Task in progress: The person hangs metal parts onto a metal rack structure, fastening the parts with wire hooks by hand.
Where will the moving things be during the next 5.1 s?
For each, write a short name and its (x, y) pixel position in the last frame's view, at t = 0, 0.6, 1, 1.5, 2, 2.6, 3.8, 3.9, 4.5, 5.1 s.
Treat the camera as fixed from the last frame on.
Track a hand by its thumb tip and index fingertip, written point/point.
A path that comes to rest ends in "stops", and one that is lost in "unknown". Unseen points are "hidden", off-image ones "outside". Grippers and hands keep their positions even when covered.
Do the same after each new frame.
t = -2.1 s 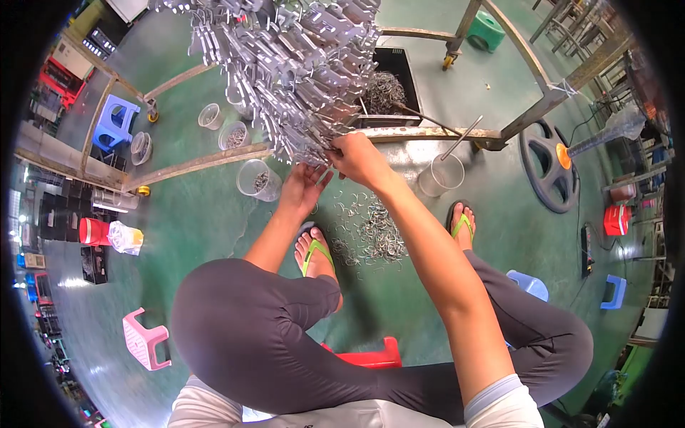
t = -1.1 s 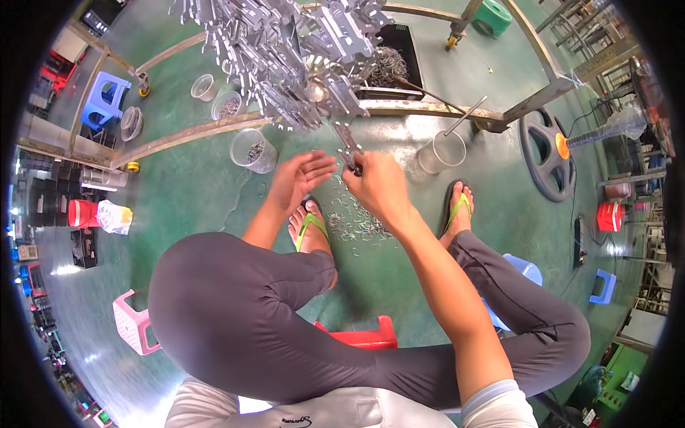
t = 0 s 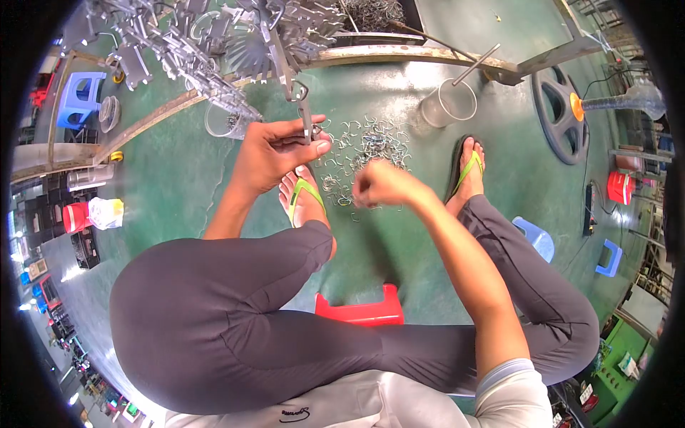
flat silver metal bracket: (306, 122) (300, 123) (310, 132) (320, 131) (338, 124) stops
flat silver metal bracket: hidden hidden hidden hidden hidden hidden (247, 6) outside outside hidden
small wire hook: hidden hidden hidden hidden hidden hidden (359, 21) outside hidden hidden
left hand: (321, 150)/(321, 124) (314, 151)/(312, 128) (323, 161)/(325, 134) (327, 163)/(329, 139) unknown
right hand: (363, 199)/(360, 195) (345, 126)/(349, 125) (351, 109)/(357, 109) unknown

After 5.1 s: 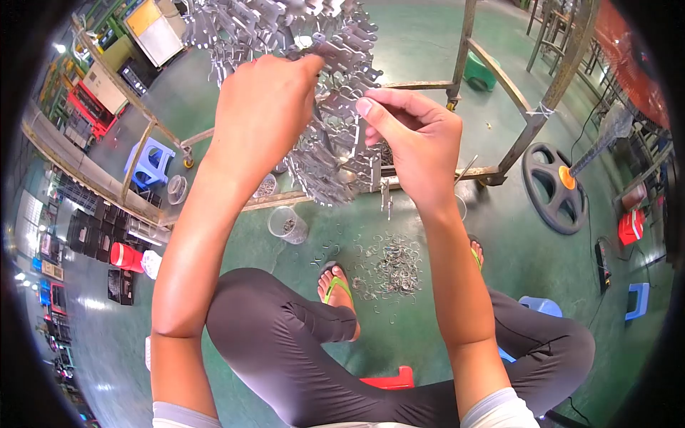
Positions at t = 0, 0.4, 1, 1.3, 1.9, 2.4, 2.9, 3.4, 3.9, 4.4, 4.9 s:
flat silver metal bracket: (358, 230) (358, 230) (358, 230) (358, 230) (353, 230) (339, 223) (343, 227) (348, 231) (360, 224) (355, 215) (353, 192)
flat silver metal bracket: (358, 134) (364, 131) (353, 148) (348, 155) hidden hidden hidden hidden hidden hidden hidden
flat silver metal bracket: (312, 53) (321, 78) (316, 88) hidden hidden hidden hidden hidden hidden hidden hidden
small wire hook: (352, 96) (361, 93) (344, 104) (342, 119) hidden hidden hidden hidden hidden hidden hidden
small wire hook: hidden hidden hidden hidden hidden (383, 309) (365, 250) (359, 236) (360, 234) hidden hidden
left hand: (306, 82)/(315, 60) (327, 111)/(333, 91) (320, 121)/(311, 104) (300, 122)/(296, 86) (359, 234)/(355, 230) (350, 234)/(347, 223) (347, 232)/(345, 220) (350, 232)/(348, 220) (355, 244)/(355, 233) (356, 228)/(352, 225) (349, 209)/(350, 211)
right hand: (365, 105)/(367, 94) (372, 100)/(371, 93) (357, 115)/(357, 107) (353, 129)/(352, 126) (341, 132)/(339, 129) (392, 319)/(394, 317) (370, 263)/(371, 251) (362, 242)/(364, 236) (363, 233)/(365, 229) (357, 221)/(361, 214) (352, 198)/(358, 197)

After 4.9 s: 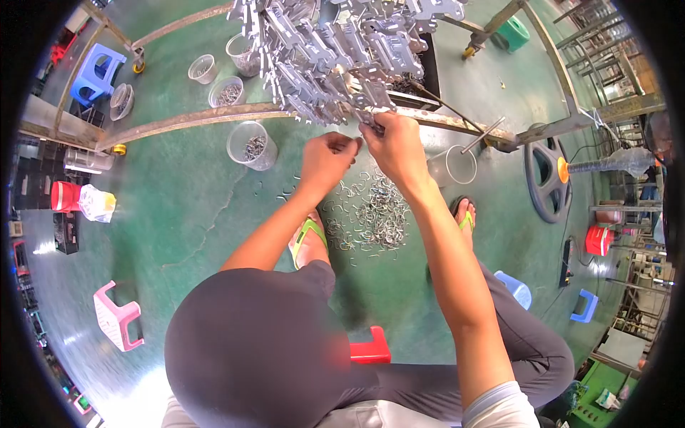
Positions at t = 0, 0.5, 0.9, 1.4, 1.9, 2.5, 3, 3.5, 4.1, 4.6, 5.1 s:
hanging rack loaded with metal parts: (332, 53) (336, 73) (340, 76) (348, 20) outside outside (348, 5) (338, 17) (302, 85) stops
flat silver metal bracket: hidden hidden hidden hidden hidden hidden hidden hidden (339, 127) (342, 152) (343, 163)
left hand: (352, 140)/(352, 144) (324, 123)/(338, 120) (326, 130)/(339, 126) (324, 129)/(339, 125) (327, 133)/(340, 127) (343, 139)/(355, 131) (348, 135)/(359, 125) (344, 134)/(353, 128) (342, 165)/(341, 168) (349, 150)/(342, 141) (345, 154)/(339, 148)
right hand: (366, 129)/(374, 128) (359, 126)/(364, 125) (358, 129)/(366, 129) (393, 123)/(401, 109) (437, 92)/(481, 27) unknown

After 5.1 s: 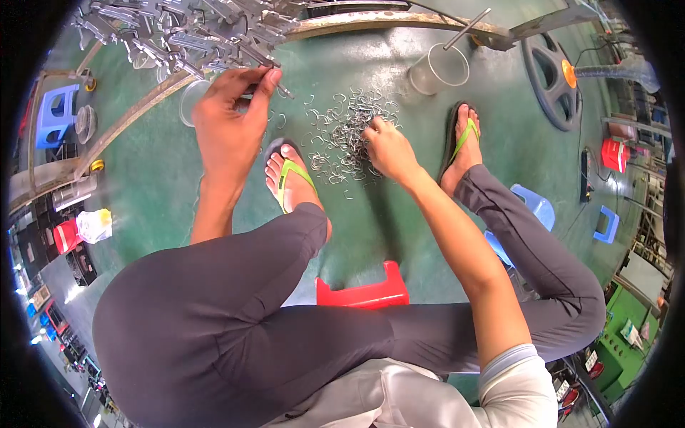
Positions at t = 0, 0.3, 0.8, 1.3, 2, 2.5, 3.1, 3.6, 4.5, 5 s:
hanging rack loaded with metal parts: (187, 30) (187, 30) (187, 30) (187, 30) (187, 30) (187, 30) outside outside outside outside
flat silver metal bracket: (278, 86) (275, 86) (275, 87) (280, 88) (287, 77) (283, 73) (290, 43) (285, 49) (281, 125) (291, 114)
small wire hook: hidden (356, 168) (312, 99) (298, 100) (296, 94) hidden hidden hidden hidden hidden
left hand: (275, 75)/(270, 71) (270, 80)/(266, 74) (266, 84)/(264, 82) (262, 82)/(262, 77) (257, 86)/(260, 79) (286, 97)/(285, 84) (243, 58)/(261, 55) (250, 59)/(267, 59) (287, 126)/(278, 99) (296, 118)/(286, 90)
right hand: (371, 148)/(368, 141) (358, 186)/(364, 180) (317, 107)/(324, 94) (307, 104)/(309, 95) (299, 96)/(300, 82) (288, 87)/(290, 76) (285, 52)/(294, 49) (281, 59)/(289, 58) (297, 135)/(299, 126) (308, 120)/(302, 109)

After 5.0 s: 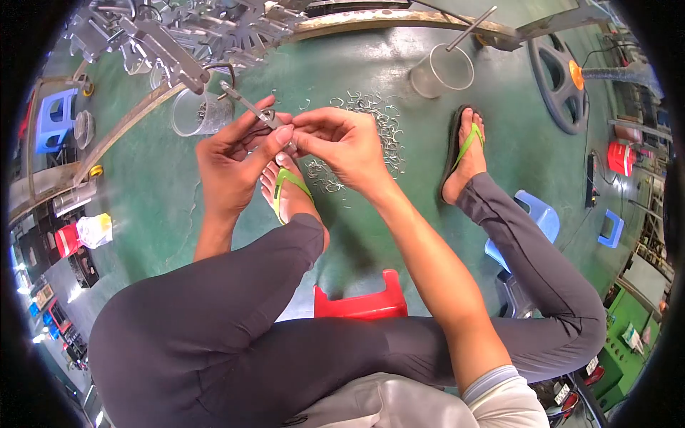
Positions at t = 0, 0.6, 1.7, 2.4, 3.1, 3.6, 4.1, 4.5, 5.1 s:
hanging rack loaded with metal parts: (182, 34) (182, 34) (182, 34) (182, 34) (182, 34) (182, 34) (182, 34) outside (193, 4)
flat silver metal bracket: (278, 128) (257, 139) (259, 136) (260, 123) (270, 118) (298, 95) (294, 67) (297, 54) (293, 53)
small wire hook: hidden hidden (329, 145) (283, 124) (286, 126) (295, 107) hidden hidden hidden
left hand: (283, 133)/(272, 102) (257, 143)/(247, 112) (264, 143)/(253, 110) (260, 127)/(253, 94) (264, 124)/(255, 90) (291, 119)/(289, 106) (290, 94)/(288, 88) (226, 69)/(240, 63) (237, 67)/(255, 62)
right hand: (297, 134)/(291, 121) (346, 159)/(336, 136) (337, 161)/(335, 155) (297, 129)/(294, 119) (294, 131)/(296, 123) (305, 107)/(305, 101) (285, 76)/(296, 72) (282, 66)/(303, 62) (274, 66)/(286, 68)

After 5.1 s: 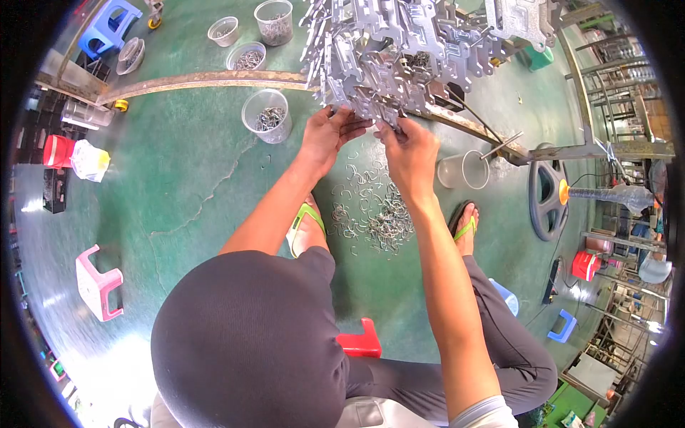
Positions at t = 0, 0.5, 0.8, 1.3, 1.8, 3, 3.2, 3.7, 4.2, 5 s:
hanging rack loaded with metal parts: (391, 53) (449, 13) stops
flat silver metal bracket: (392, 120) (393, 163) (364, 161) (364, 158) (368, 152) (553, 362) (553, 362) hidden hidden hidden
flat silver metal bracket: hidden hidden hidden hidden (562, 85) (631, 114) (598, 106) (532, 67) (471, 35) (548, 96)
small wire hook: hidden hidden hidden hidden hidden hidden hidden hidden (372, 167) (609, 85)
left hand: (345, 104)/(356, 107) (386, 163)/(376, 136) (375, 170)/(376, 148) (374, 181)/(379, 159) (373, 186)/(363, 184) unknown
right hand: (383, 125)/(387, 130) (390, 169)/(398, 169) (370, 186)/(376, 179) (505, 135)/(501, 117) (589, 87)/(576, 53) unknown

